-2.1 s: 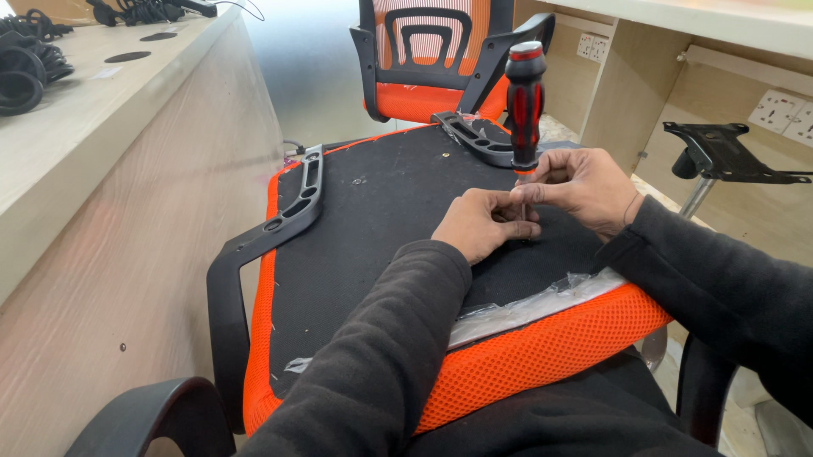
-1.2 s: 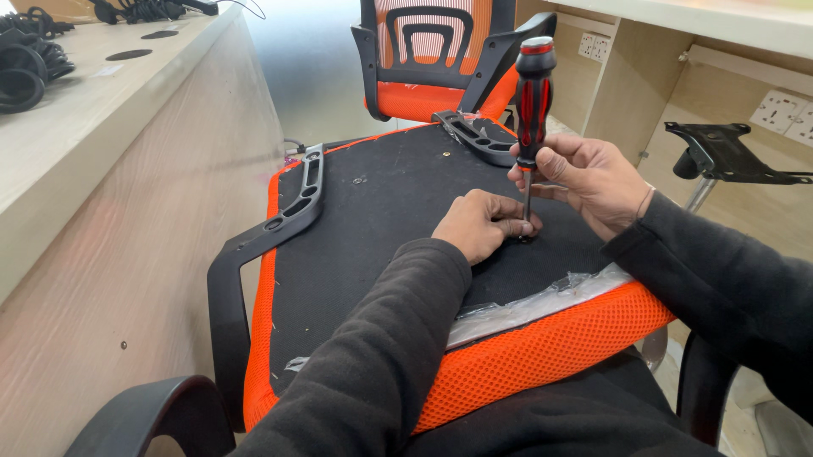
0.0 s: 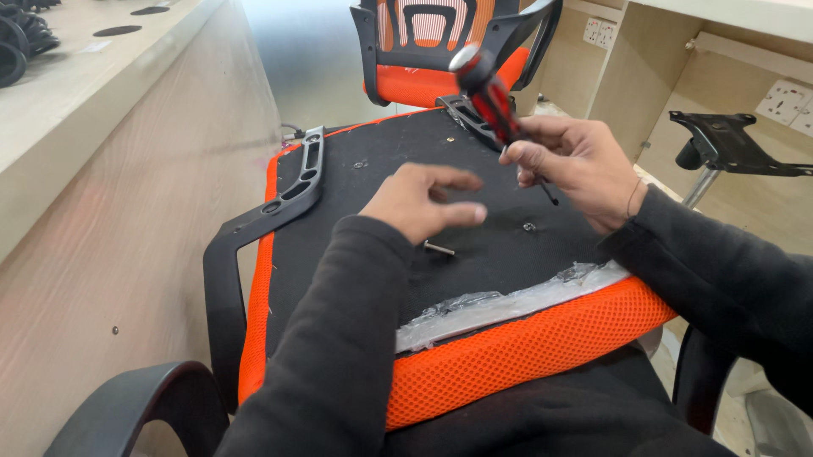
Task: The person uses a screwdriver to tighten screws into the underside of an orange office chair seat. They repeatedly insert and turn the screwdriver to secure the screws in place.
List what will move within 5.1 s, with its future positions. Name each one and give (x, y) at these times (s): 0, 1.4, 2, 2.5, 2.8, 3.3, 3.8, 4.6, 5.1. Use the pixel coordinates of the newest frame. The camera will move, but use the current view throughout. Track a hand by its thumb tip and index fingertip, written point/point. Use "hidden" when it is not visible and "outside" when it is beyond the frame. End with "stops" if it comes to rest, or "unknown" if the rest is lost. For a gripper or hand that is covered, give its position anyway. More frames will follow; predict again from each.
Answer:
red and black screwdriver: (503, 124) (398, 157) (362, 163) (358, 161) (363, 161) (365, 165) (365, 165) (362, 164) (356, 166)
silver screw: (440, 249) hidden hidden hidden hidden (389, 189) (385, 212) (384, 187) (384, 172)
left hand: (470, 219)/(469, 189) (390, 257)/(382, 255) (344, 243)/(355, 242) (369, 258)/(367, 250) (380, 262)/(385, 245) (385, 265)/(397, 247) (389, 257)/(393, 251) (403, 258)/(379, 258) (404, 261)/(384, 262)
right hand: (520, 147)/(506, 129) (397, 155)/(383, 168) (360, 176)/(347, 182) (358, 178)/(341, 182) (359, 180)/(344, 182) (351, 192)/(349, 183) (365, 168)/(354, 187) (374, 163)/(354, 177) (367, 173)/(354, 175)

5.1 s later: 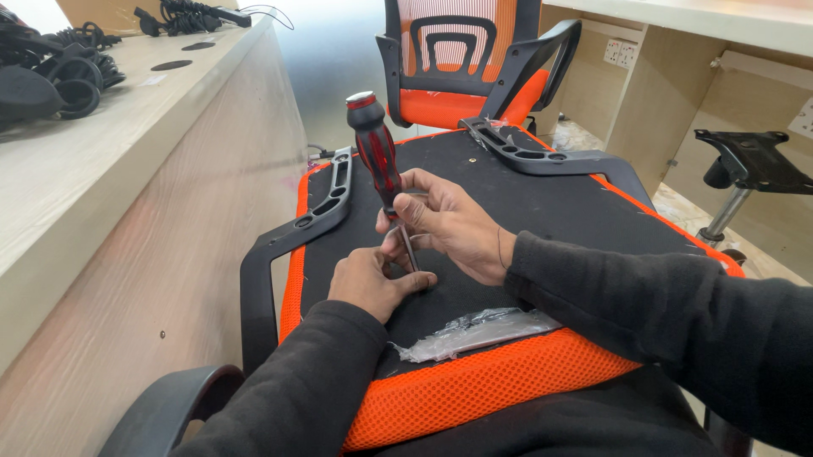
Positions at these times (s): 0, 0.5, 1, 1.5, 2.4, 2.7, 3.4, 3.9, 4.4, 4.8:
right hand: (400, 195)/(386, 197) (402, 191)/(378, 201) (397, 198)/(380, 205) (395, 240)/(393, 236) (396, 237)/(394, 232) (404, 232)/(400, 228) (399, 235)/(390, 234) (400, 239)/(396, 237) (397, 234)/(397, 232) (395, 234)/(392, 228)

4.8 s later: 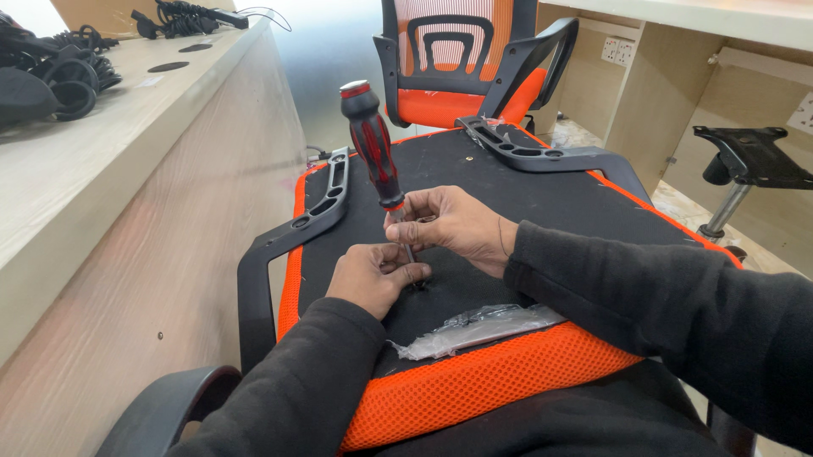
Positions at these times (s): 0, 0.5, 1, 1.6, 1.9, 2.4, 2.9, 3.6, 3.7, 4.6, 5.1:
red and black screwdriver: (387, 185) (387, 185) (388, 182) (383, 188) (385, 189) (394, 183) (395, 178) (403, 180) stops
right hand: (394, 232)/(392, 226) (394, 236)/(391, 229) (396, 229)/(389, 226) (394, 230)/(387, 232) (394, 237)/(403, 229) (398, 225)/(401, 219) (397, 224)/(399, 219) (404, 222)/(402, 218) stops

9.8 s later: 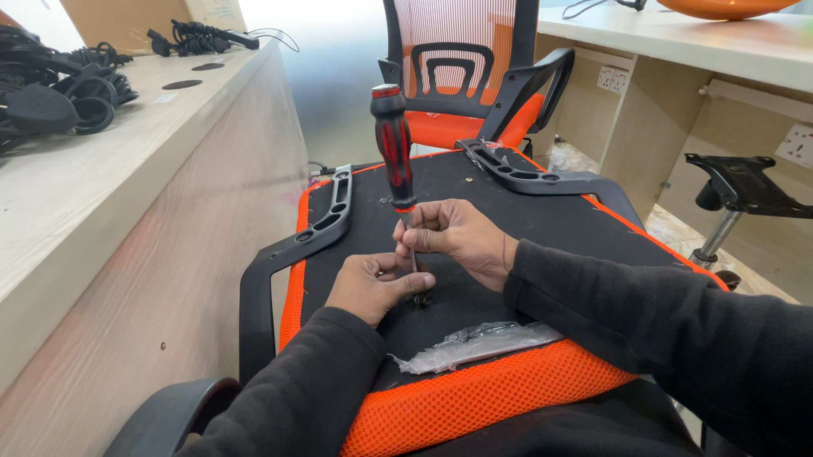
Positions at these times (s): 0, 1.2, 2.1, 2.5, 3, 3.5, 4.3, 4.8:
red and black screwdriver: (401, 189) (392, 190) (399, 187) (403, 188) (393, 190) (388, 193) (402, 189) (415, 231)
left hand: (428, 284)/(423, 276) (429, 286)/(420, 281) (430, 286)/(424, 280) (430, 287)/(421, 281) (429, 288)/(422, 282) (428, 286)/(422, 279) (432, 290)/(428, 276) (445, 300)/(421, 286)
right hand: (403, 238)/(400, 237) (402, 232)/(392, 242) (402, 231)/(395, 240) (406, 233)/(409, 230) (401, 239)/(402, 231) (399, 241)/(399, 240) (403, 235)/(401, 241) (452, 235)/(438, 230)

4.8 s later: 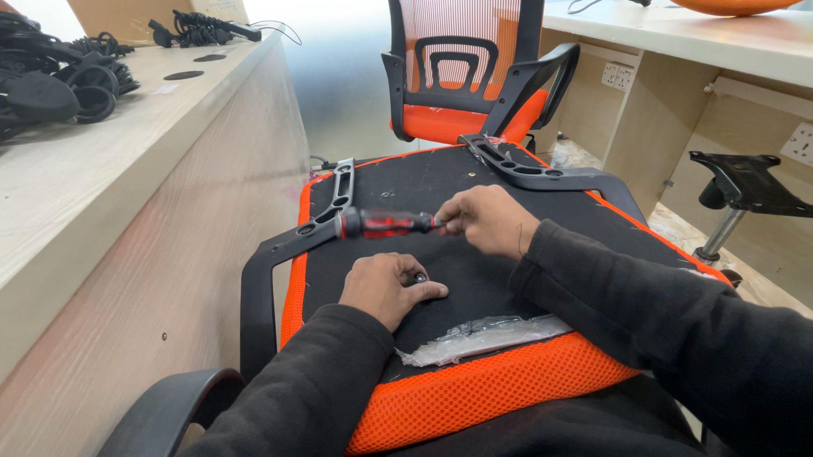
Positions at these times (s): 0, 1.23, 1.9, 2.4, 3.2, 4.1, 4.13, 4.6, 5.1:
red and black screwdriver: (417, 223) (405, 253) (405, 253) (405, 253) (416, 248) (413, 250) stops
black screw: hidden (419, 293) (420, 293) hidden hidden hidden hidden (441, 285) hidden
silver screw: hidden hidden hidden hidden hidden hidden hidden (411, 261) (420, 286)
left hand: (446, 293)/(423, 279) (396, 256)/(388, 251) (398, 256)/(387, 253) (367, 257)/(355, 214) (382, 265)/(367, 188) (386, 276)/(380, 190) (386, 276)/(380, 191) (400, 269)/(404, 225) (401, 266)/(408, 238)
right hand: (454, 228)/(440, 223) (417, 289)/(422, 280) (432, 269)/(419, 288) (441, 246)/(426, 252) (389, 263)/(370, 241) (392, 271)/(381, 252) (391, 269)/(381, 250) (416, 253)/(404, 249) (424, 282)/(413, 276)

